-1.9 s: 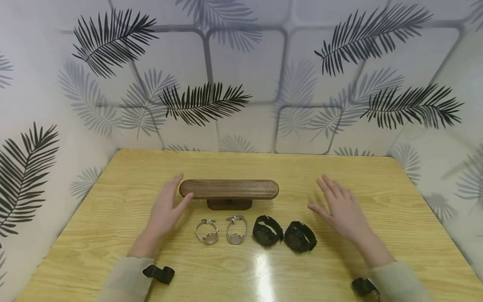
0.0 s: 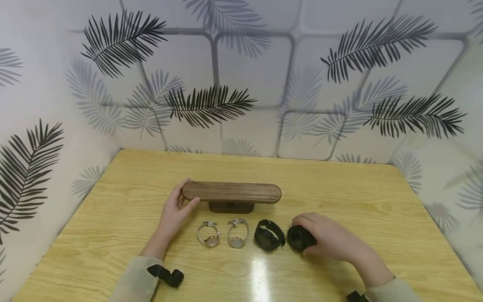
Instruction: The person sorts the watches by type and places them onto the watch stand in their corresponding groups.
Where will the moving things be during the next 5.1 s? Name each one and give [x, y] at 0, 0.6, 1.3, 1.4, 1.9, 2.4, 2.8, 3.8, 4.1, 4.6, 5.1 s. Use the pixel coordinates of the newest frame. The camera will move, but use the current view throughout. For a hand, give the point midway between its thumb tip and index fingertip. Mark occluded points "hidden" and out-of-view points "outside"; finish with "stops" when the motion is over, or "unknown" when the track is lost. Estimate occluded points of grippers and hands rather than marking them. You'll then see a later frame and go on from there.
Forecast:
black digital sports watch: [300, 239] [297, 200] [282, 194] [280, 194] [270, 192] [257, 191] [249, 191] [243, 190] stops
right hand: [294, 230] [293, 195] [279, 191] [277, 191] [266, 189] [256, 189] [248, 189] [248, 200] [252, 213] [257, 232] [262, 232]

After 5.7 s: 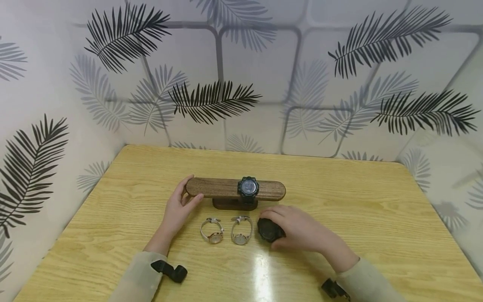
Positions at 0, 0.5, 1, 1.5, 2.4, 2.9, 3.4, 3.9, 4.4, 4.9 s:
black digital sports watch: [269, 230] [279, 216] [289, 205] [286, 194] [270, 190] stops
left hand: [203, 182] [203, 182] [203, 182] [203, 182] [203, 182] [204, 182] [204, 182] [204, 182] [200, 181] [218, 192]
right hand: [266, 226] [275, 213] [284, 204] [281, 191] [265, 187] [266, 187] [274, 187] [278, 188] stops

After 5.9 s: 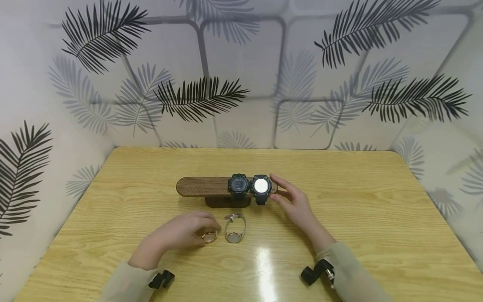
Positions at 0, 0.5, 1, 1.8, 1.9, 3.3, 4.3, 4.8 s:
small rose-gold watch with white strap: [208, 235] [208, 233] [205, 219] [169, 182] [170, 182] [179, 186] [181, 187] [191, 187]
left hand: [216, 228] [214, 228] [214, 214] [180, 179] [180, 177] [188, 183] [191, 183] [200, 184]

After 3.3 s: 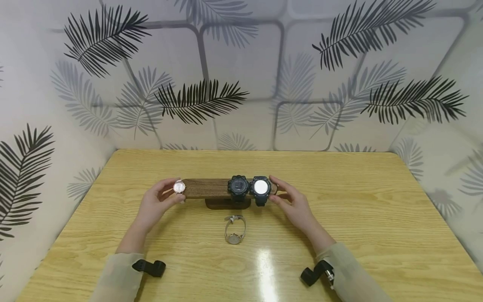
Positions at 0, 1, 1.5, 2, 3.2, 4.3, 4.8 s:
small rose-gold watch with white strap: [180, 187] [181, 189] [191, 189] [206, 189] [215, 188] stops
left hand: [188, 185] [191, 185] [200, 185] [214, 186] [229, 207] [240, 229] [240, 231]

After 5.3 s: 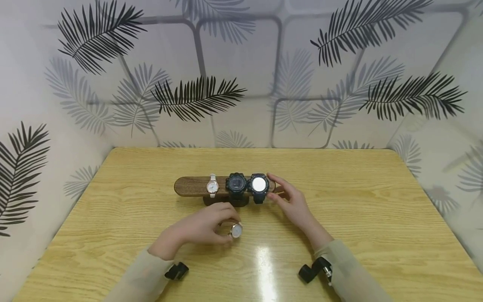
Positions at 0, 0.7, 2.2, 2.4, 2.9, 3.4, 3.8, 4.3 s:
white-dial watch with pale strap: [236, 230] [212, 198] [168, 179] [175, 182] [180, 183] [184, 185] [190, 187] [197, 186]
left hand: [238, 225] [217, 196] [178, 179] [184, 182] [188, 182] [194, 183] [199, 184] [204, 185]

